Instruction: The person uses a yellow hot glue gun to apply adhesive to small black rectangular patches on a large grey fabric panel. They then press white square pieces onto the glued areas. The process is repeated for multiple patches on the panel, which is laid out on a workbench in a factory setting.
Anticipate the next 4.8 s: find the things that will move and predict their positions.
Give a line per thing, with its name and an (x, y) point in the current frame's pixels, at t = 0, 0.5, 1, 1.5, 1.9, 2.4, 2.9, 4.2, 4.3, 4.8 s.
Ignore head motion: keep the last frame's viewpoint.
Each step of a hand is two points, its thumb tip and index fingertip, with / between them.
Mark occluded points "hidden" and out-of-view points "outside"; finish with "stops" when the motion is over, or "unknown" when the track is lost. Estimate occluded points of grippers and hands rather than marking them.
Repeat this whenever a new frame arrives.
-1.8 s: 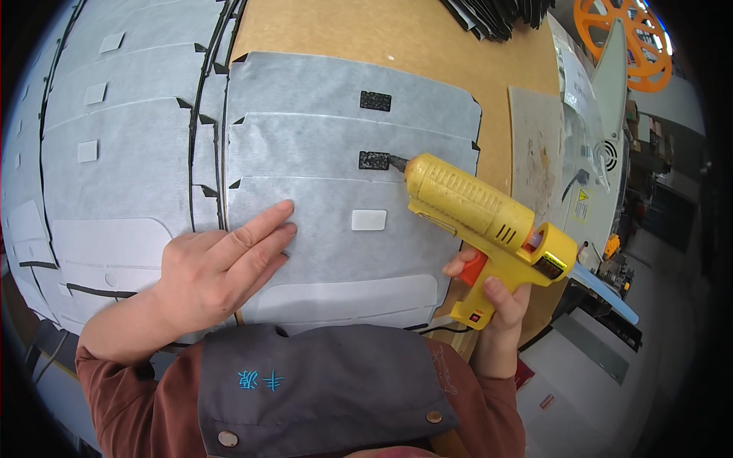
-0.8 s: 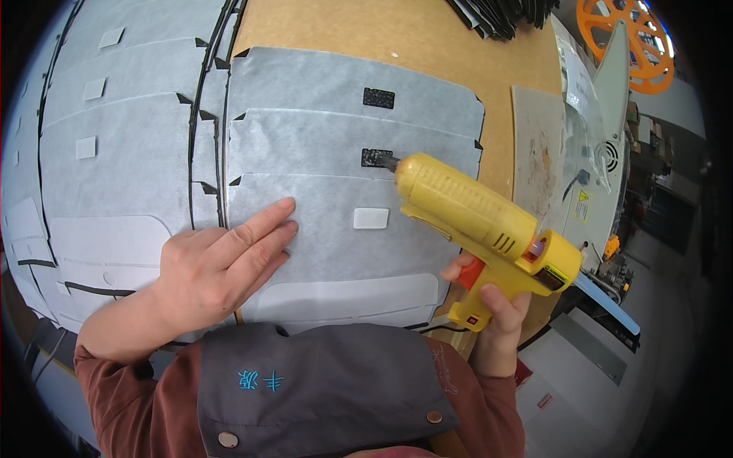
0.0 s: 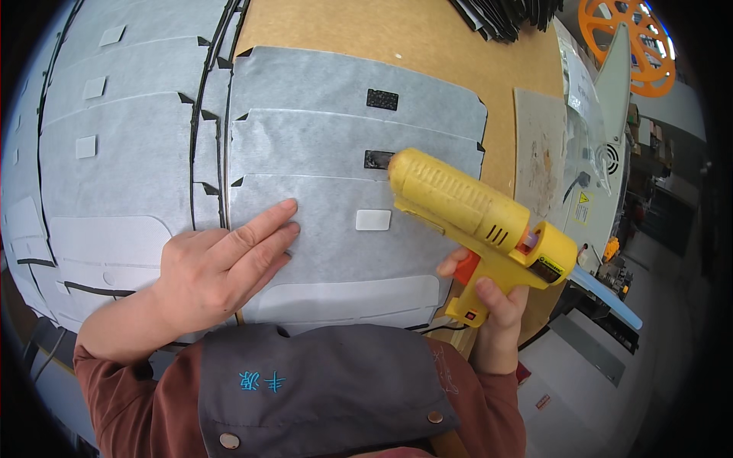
yellow hot glue gun: (483, 223) (495, 231) (496, 230) (490, 232) (481, 236) (490, 241) (491, 231) (539, 207) (544, 201) (534, 204)
right hand: (476, 287)/(475, 228) (485, 291)/(487, 232) (484, 289)/(489, 233) (479, 292)/(480, 233) (472, 295)/(473, 237) (479, 297)/(484, 241) (481, 288)/(483, 231) (541, 241)/(517, 212) (550, 228)/(530, 206) (535, 235)/(526, 245)

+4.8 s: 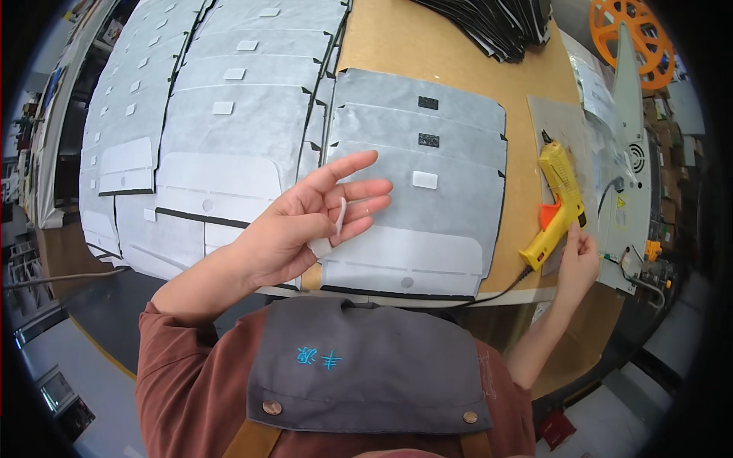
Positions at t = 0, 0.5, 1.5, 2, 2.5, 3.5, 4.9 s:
yellow hot glue gun: (565, 197) (565, 196) (565, 196) (565, 196) (565, 196) (563, 192) (516, 121)
small white rectangular piece: (340, 214) (399, 246) (424, 139) stops
left hand: (335, 236)/(370, 161) (380, 259)/(423, 185) (390, 152)/(411, 139) (389, 154)/(426, 139) (386, 156)/(425, 140) (411, 192)/(429, 171) (346, 173)/(359, 154)
right hand: (568, 223)/(563, 237) (397, 253)/(409, 233) (421, 132)/(436, 140) (452, 150)/(453, 134) (460, 172)/(437, 141) (547, 216)/(551, 219) (525, 159)/(513, 128)

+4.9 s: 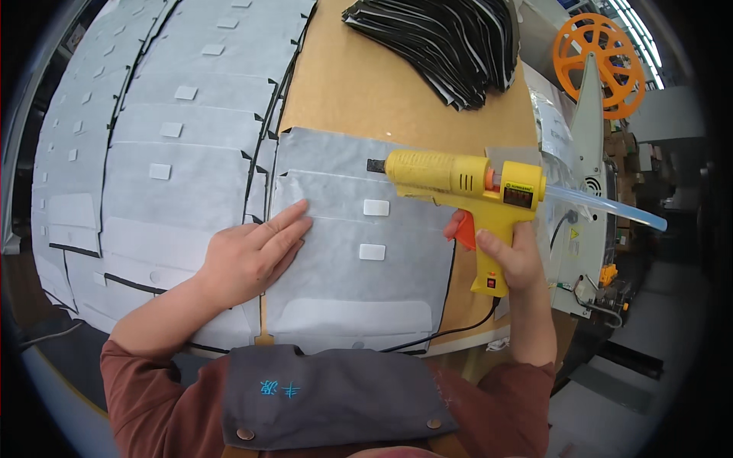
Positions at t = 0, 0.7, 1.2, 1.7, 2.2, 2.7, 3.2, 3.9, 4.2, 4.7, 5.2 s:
yellow hot glue gun: (475, 191) (466, 193) (469, 193) (472, 189) (473, 188) (480, 191) (480, 201) (475, 202) (480, 206) (480, 205) (468, 192)
right hand: (481, 232)/(470, 194) (473, 238)/(467, 196) (475, 239)/(469, 195) (479, 234)/(469, 198) (481, 230)/(468, 200) (487, 233)/(475, 205) (487, 240)/(475, 213) (479, 245)/(471, 207) (483, 248)/(477, 212) (484, 248)/(474, 214) (474, 236)/(471, 192)

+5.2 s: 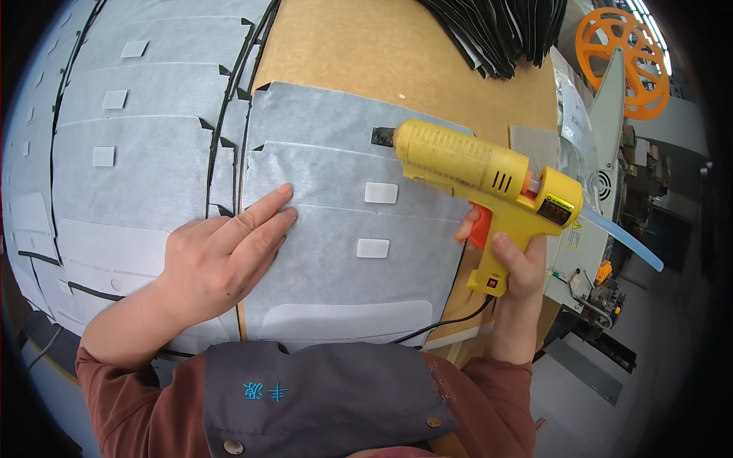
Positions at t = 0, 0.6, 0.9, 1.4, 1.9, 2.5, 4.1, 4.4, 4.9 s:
yellow hot glue gun: (495, 183) (506, 191) (505, 195) (505, 191) (505, 190) (491, 187) (500, 200) (492, 186) (490, 200)
right hand: (494, 236)/(494, 181) (504, 241)/(496, 195) (504, 245)/(495, 200) (502, 242)/(495, 195) (504, 242)/(497, 195) (493, 240)/(485, 191) (501, 247)/(489, 200) (488, 237)/(483, 189) (491, 249)/(482, 200)

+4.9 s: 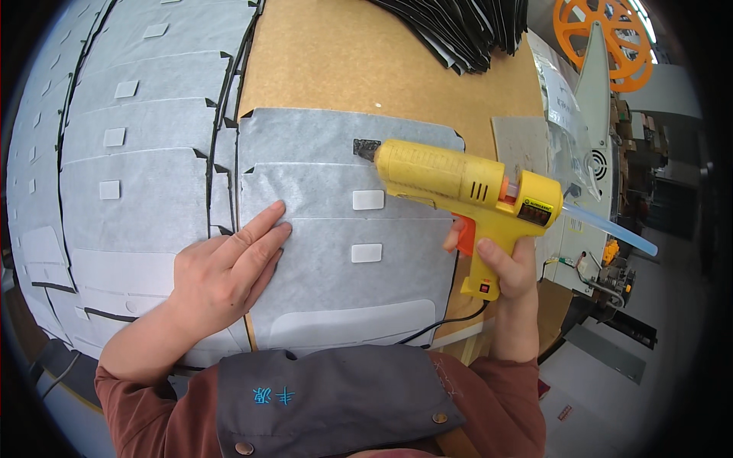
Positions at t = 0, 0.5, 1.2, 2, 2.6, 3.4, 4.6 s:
yellow hot glue gun: (474, 195) (483, 197) (508, 183) (531, 212) (538, 223) stops
small white rectangular piece: hidden hidden hidden hidden (341, 360) (341, 337) (356, 316)
small white rectangular piece: hidden hidden hidden (249, 369) (335, 383) (327, 330) (315, 304)
left hand: (264, 251)/(280, 229) (263, 251)/(279, 229) (265, 253)/(279, 229) (254, 372)/(285, 270) (338, 390)/(385, 271) (314, 295)/(374, 273) (343, 313)/(354, 298)
right hand: (482, 243)/(470, 196) (491, 245)/(477, 203) (523, 221)/(490, 198) (533, 237)/(524, 242) (345, 360)/(349, 353) (357, 343)/(365, 330) (372, 313)/(375, 306)

